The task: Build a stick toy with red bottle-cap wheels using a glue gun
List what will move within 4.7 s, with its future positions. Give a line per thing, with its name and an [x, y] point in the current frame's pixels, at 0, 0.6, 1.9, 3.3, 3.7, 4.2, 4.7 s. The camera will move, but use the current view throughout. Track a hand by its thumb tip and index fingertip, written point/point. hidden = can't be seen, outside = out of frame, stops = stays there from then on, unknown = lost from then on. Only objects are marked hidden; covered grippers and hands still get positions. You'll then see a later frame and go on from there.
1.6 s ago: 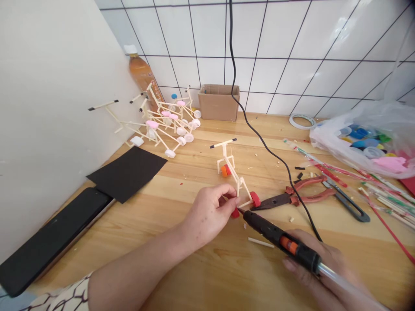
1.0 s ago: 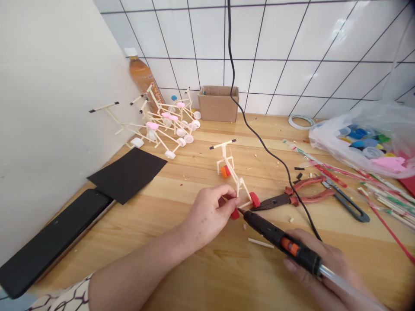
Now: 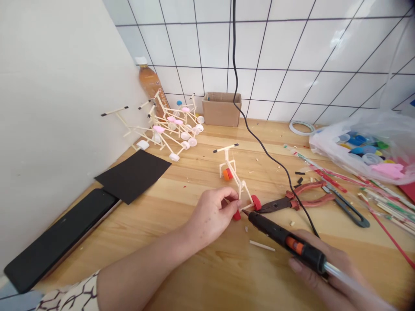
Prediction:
black and orange glue gun: [290, 243] [330, 199] hidden [269, 136] stops
left hand: [242, 201]/[241, 208] [242, 203]/[242, 208] [241, 203]/[241, 209] [240, 203]/[241, 209] [240, 204]/[241, 210] [243, 216]/[242, 204] [241, 218]/[239, 209]
right hand: [294, 256]/[282, 240] [326, 221]/[323, 233] unknown

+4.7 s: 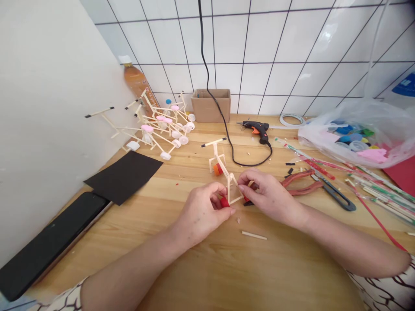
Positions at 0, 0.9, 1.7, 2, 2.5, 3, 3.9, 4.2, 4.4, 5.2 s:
left hand: [233, 210]/[230, 201] [230, 209]/[230, 200] [229, 208]/[230, 200] [229, 209]/[230, 197] [230, 210]/[231, 192] [228, 207]/[231, 187] stops

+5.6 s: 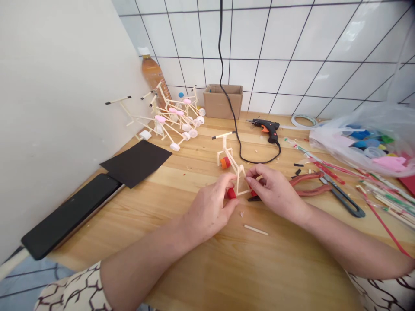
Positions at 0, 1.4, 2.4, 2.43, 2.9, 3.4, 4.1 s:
left hand: [234, 200]/[238, 179] [233, 199]/[241, 167] stops
right hand: [249, 179]/[247, 182] [247, 181]/[247, 182] [238, 182]/[247, 183] [238, 182]/[247, 183] [237, 181]/[248, 184] [237, 181]/[246, 184] [243, 173]/[251, 183]

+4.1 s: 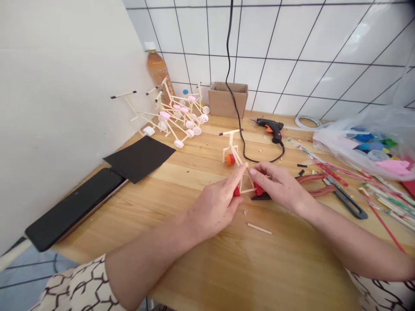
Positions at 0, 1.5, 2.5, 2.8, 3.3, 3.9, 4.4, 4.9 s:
right hand: [248, 171]/[255, 182] [252, 183]/[251, 185] [252, 183]/[253, 186] [252, 183]/[252, 185] [254, 181]/[253, 181] [252, 182]/[253, 186] [252, 183]/[252, 186] [253, 174]/[255, 182]

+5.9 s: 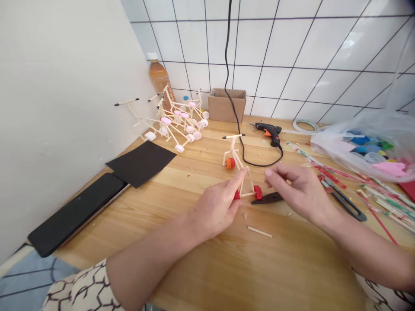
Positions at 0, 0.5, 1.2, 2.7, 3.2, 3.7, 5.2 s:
right hand: [264, 175]/[268, 190] [223, 293]/[231, 288] [223, 286]/[233, 284] stops

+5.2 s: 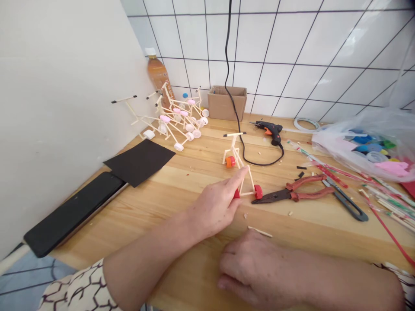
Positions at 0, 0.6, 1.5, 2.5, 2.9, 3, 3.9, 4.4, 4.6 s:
left hand: [237, 199]/[248, 167] [237, 199]/[248, 167] [235, 198]/[249, 167] [235, 198]/[247, 166] [236, 199]/[247, 166] [236, 199]/[246, 165] [251, 196]/[240, 207] unknown
right hand: [223, 285]/[233, 284] [223, 286]/[234, 285] [222, 286]/[234, 284] [222, 286]/[234, 284] [222, 288]/[234, 285] [222, 286]/[234, 285] outside/[241, 302] [369, 258]/[364, 268] [403, 161]/[385, 173]

